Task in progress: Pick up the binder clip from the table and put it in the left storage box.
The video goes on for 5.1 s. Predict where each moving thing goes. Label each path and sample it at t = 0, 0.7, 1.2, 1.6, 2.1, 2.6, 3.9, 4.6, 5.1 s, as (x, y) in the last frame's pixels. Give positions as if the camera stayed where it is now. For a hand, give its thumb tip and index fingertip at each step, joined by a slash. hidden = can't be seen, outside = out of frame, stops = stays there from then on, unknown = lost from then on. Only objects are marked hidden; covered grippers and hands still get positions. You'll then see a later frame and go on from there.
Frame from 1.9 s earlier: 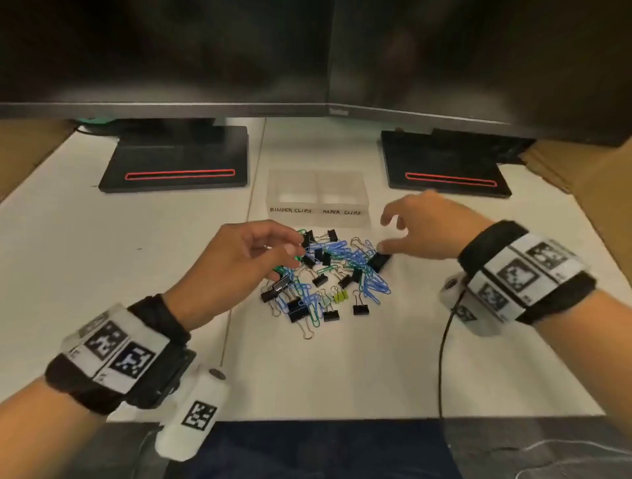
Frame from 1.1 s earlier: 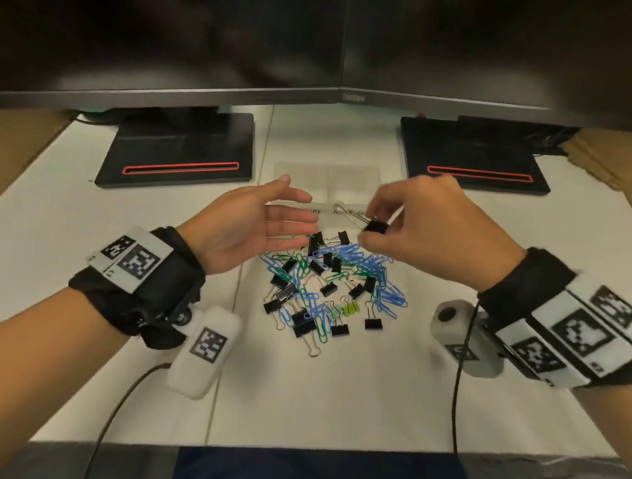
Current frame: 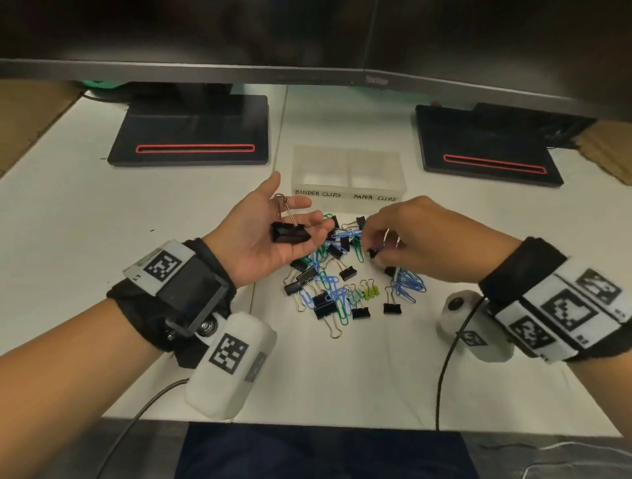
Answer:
large black binder clip: (289, 232) (297, 243) (317, 257) (302, 253) (304, 255) (303, 253) (287, 248) (312, 254) (308, 248)
black binder clip: (375, 251) (308, 232) (329, 247) hidden hidden hidden hidden hidden hidden
lime green binder clip: (370, 291) (370, 291) (351, 238) (302, 237) (301, 239) (302, 237) (287, 233) (312, 240) (306, 231)
mint green binder clip: (355, 295) (355, 295) (355, 295) (355, 295) (359, 288) (361, 258) (299, 221) (311, 222) (320, 222)
black binder clip: (348, 273) (348, 273) (348, 273) (348, 273) (348, 273) (348, 273) (348, 277) (328, 235) (326, 235)
left hand: (283, 172)/(311, 201) (298, 200)/(316, 216) (326, 207)/(342, 229) (312, 212)/(325, 226) (312, 212)/(323, 228) (310, 211)/(323, 226) (296, 203)/(311, 216) (333, 216)/(351, 215) (312, 201)/(335, 217)
right hand: (380, 252)/(365, 253) (373, 278)/(364, 265) (357, 229)/(358, 235) (366, 259)/(352, 247) (371, 278)/(364, 287) (362, 270)/(346, 248) (347, 278)/(339, 277) (327, 240)/(314, 236) (394, 312)/(373, 298)

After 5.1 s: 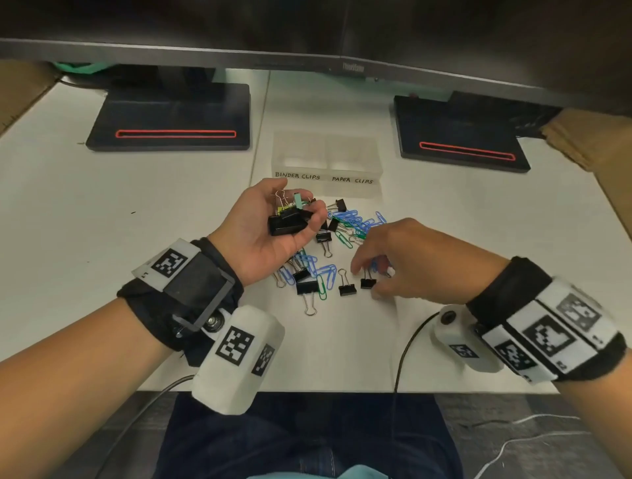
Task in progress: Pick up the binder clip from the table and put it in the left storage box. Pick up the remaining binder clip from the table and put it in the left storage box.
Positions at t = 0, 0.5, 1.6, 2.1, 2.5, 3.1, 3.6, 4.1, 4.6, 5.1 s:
large black binder clip: (286, 224) (295, 235) (290, 230) (269, 178) (275, 170) (281, 161) (286, 154) stops
lime green binder clip: (284, 208) (292, 220) hidden hidden hidden hidden hidden hidden hidden hidden
mint green binder clip: (298, 201) (306, 213) (302, 207) (283, 165) hidden hidden hidden hidden hidden hidden
black binder clip: (367, 282) (342, 222) hidden hidden hidden hidden hidden hidden hidden hidden
black binder clip: (347, 289) (347, 289) (330, 201) hidden hidden hidden hidden hidden hidden hidden
black binder clip: (340, 205) (340, 205) (340, 205) (340, 205) (340, 205) (340, 205) (340, 205) (340, 199) (252, 197) (252, 202)
left hand: (290, 180)/(312, 194) (303, 191)/(321, 205) (297, 181)/(316, 197) (282, 147)/(288, 161) (321, 112)/(313, 124) (319, 157)/(309, 153) (317, 121)/(312, 117) (275, 168)/(285, 175) (250, 158)/(282, 166) (247, 158)/(280, 171)
right hand: (370, 285)/(350, 273) (344, 230)/(333, 220) (325, 211)/(321, 203) (339, 184)/(331, 174) (356, 211)/(347, 203) (366, 215)/(356, 208) (352, 203)/(331, 205) (339, 205)/(328, 194) (308, 186)/(304, 182) (317, 223)/(312, 221)

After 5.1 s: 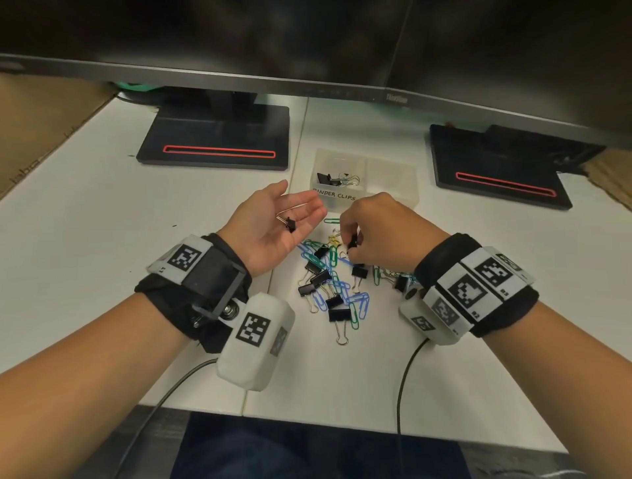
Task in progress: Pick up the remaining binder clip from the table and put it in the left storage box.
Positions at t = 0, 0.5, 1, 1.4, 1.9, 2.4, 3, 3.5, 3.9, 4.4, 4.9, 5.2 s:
black binder clip: (290, 224) (294, 227) (316, 237) (291, 223) (290, 231) hidden hidden hidden hidden hidden hidden hidden
black binder clip: (354, 240) (354, 234) (328, 228) (300, 206) (293, 217) (282, 213) (292, 224) hidden hidden hidden hidden hidden
black binder clip: (358, 247) (358, 247) (358, 247) (351, 233) (348, 205) hidden hidden hidden hidden hidden hidden hidden
yellow binder clip: (334, 240) (334, 240) (334, 240) (334, 240) (334, 240) (334, 240) (328, 210) (274, 213) (274, 209) (277, 212) stops
black binder clip: (321, 252) (321, 252) (321, 252) (321, 252) (321, 252) (321, 252) (321, 252) (321, 252) (324, 253) (322, 254) (339, 246) (344, 251)
left hand: (289, 182)/(321, 196) (296, 185)/(324, 197) (323, 195)/(346, 200) (296, 186)/(312, 188) (288, 182)/(311, 195) (272, 178)/(294, 185) (283, 186)/(307, 194) (269, 180)/(291, 187) (268, 175)/(292, 182) (274, 178)/(298, 185) (278, 178)/(304, 186) (279, 179)/(305, 186)
right hand: (352, 249)/(347, 247) (364, 242)/(351, 235) (333, 213)/(320, 203) (354, 238)/(336, 227) (352, 211)/(339, 202) (337, 230)/(319, 222) (328, 213)/(321, 203) (327, 241)/(315, 234) (333, 247)/(325, 252) (316, 259)/(320, 255) (346, 247)/(329, 245) (351, 251)/(338, 252)

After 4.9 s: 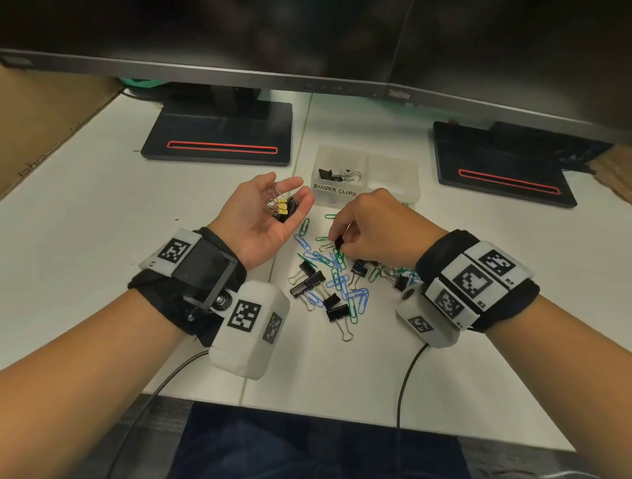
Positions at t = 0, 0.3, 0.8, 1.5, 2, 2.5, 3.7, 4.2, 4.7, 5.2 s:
yellow binder clip: (282, 207) (282, 207) (291, 226) (276, 215) (278, 218) (287, 224) (283, 222) (292, 231) (281, 226) (292, 231)
black binder clip: (339, 241) (344, 246) (322, 206) hidden hidden hidden hidden hidden hidden hidden
black binder clip: (314, 279) (314, 279) (314, 279) (310, 283) (323, 272) (330, 245) hidden hidden hidden hidden
black binder clip: (332, 300) (332, 300) (332, 300) (332, 300) hidden hidden (345, 296) (343, 215) (278, 214) hidden
black binder clip: (338, 312) (338, 312) (338, 312) (338, 312) (338, 312) (338, 312) (338, 312) (338, 312) (334, 318) (332, 233)
left hand: (279, 173)/(304, 180) (279, 174)/(305, 181) (290, 193)/(308, 202) (270, 184)/(289, 188) (276, 183)/(295, 190) (285, 191)/(304, 201) (281, 189)/(300, 198) (291, 197)/(310, 207) (280, 191)/(297, 198) (290, 192)/(311, 201)
right hand: (346, 242)/(329, 239) (350, 246)/(338, 247) (322, 200)/(315, 199) (309, 288)/(299, 279) (323, 277)/(313, 264) (335, 251)/(331, 243) (355, 297)/(332, 297) (337, 232)/(336, 217) (332, 329)/(314, 309) (325, 252)/(323, 237)

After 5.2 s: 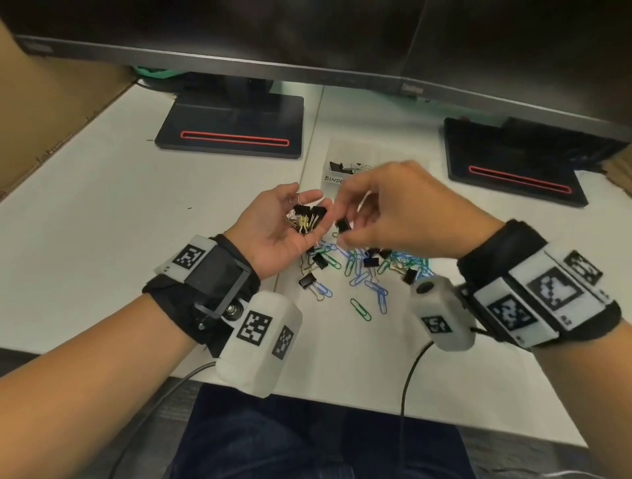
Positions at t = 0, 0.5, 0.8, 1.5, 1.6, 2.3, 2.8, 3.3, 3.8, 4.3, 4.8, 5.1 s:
black binder clip: (343, 225) (312, 189) (347, 136) hidden hidden hidden hidden hidden hidden hidden hidden hidden
black binder clip: (370, 262) (370, 262) (370, 262) (370, 262) (370, 262) (370, 262) (370, 260) (356, 236) (244, 225) (266, 238) (280, 247) (286, 241)
black binder clip: (303, 246) (303, 246) (303, 246) (303, 246) (303, 246) (303, 246) (303, 246) (303, 246) (303, 246) (326, 229) (286, 249) (290, 245)
black binder clip: (320, 261) (320, 261) (320, 261) (320, 261) (320, 261) (320, 261) (320, 261) (320, 261) (320, 261) (320, 261) (320, 261) (338, 282)
left hand: (302, 183)/(323, 192) (312, 155)/(320, 178) (371, 97)/(358, 132) (390, 155)/(364, 156) (391, 154)/(364, 159) (394, 143)/(359, 154) (305, 133)/(327, 158) (304, 187)/(321, 204) (242, 190)/(270, 196) (270, 203)/(291, 210) (284, 215)/(308, 220) (284, 208)/(306, 212)
right hand: (337, 242)/(335, 227) (371, 179)/(373, 171) (394, 235)/(390, 230) (404, 242)/(397, 237) (404, 243)/(397, 238) (381, 254)/(368, 240) (372, 261)/(362, 260) (354, 243)/(356, 239) (292, 244)/(287, 227) (319, 232)/(324, 225) (326, 244)/(315, 230) (338, 282)/(324, 281)

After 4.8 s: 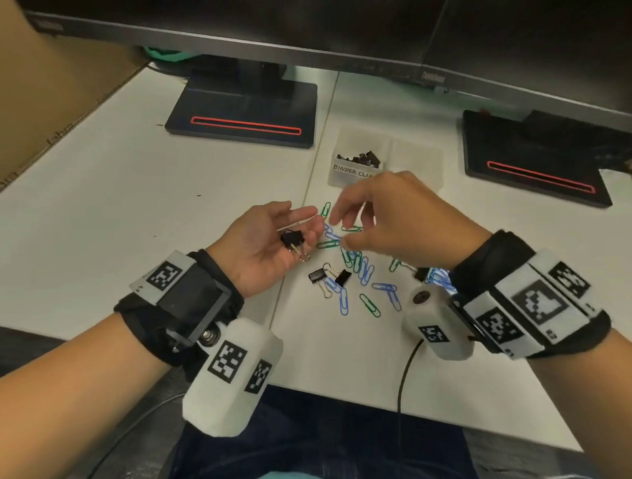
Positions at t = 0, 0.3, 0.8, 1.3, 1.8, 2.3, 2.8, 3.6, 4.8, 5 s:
black binder clip: (343, 278) (348, 276) (340, 241) (279, 227) hidden hidden hidden hidden hidden hidden
black binder clip: (317, 276) (317, 276) (317, 276) (317, 276) (341, 216) (335, 232) (343, 239) (351, 244) hidden hidden
black binder clip: (392, 245) (392, 245) (392, 245) (392, 245) (392, 245) (392, 245) (399, 230) (348, 228) hidden hidden
black binder clip: hidden hidden hidden hidden hidden hidden hidden (404, 241) (365, 237) (359, 233)
left hand: (295, 206)/(319, 212) (296, 198)/(318, 203) (305, 206)/(319, 215) (279, 198)/(297, 201) (306, 201)/(321, 209) (337, 200)/(356, 210) (349, 204)/(364, 217) (354, 211)/(372, 222) (364, 213)/(384, 222) (357, 208)/(377, 218)
right hand: (338, 237)/(327, 222) (348, 276)/(334, 274) (339, 245)/(335, 241) (318, 278)/(307, 261) (329, 230)/(330, 219) (392, 231)/(380, 216) (395, 233)/(393, 225) (398, 244)/(396, 243) (412, 272)/(411, 257) (416, 274)/(411, 265)

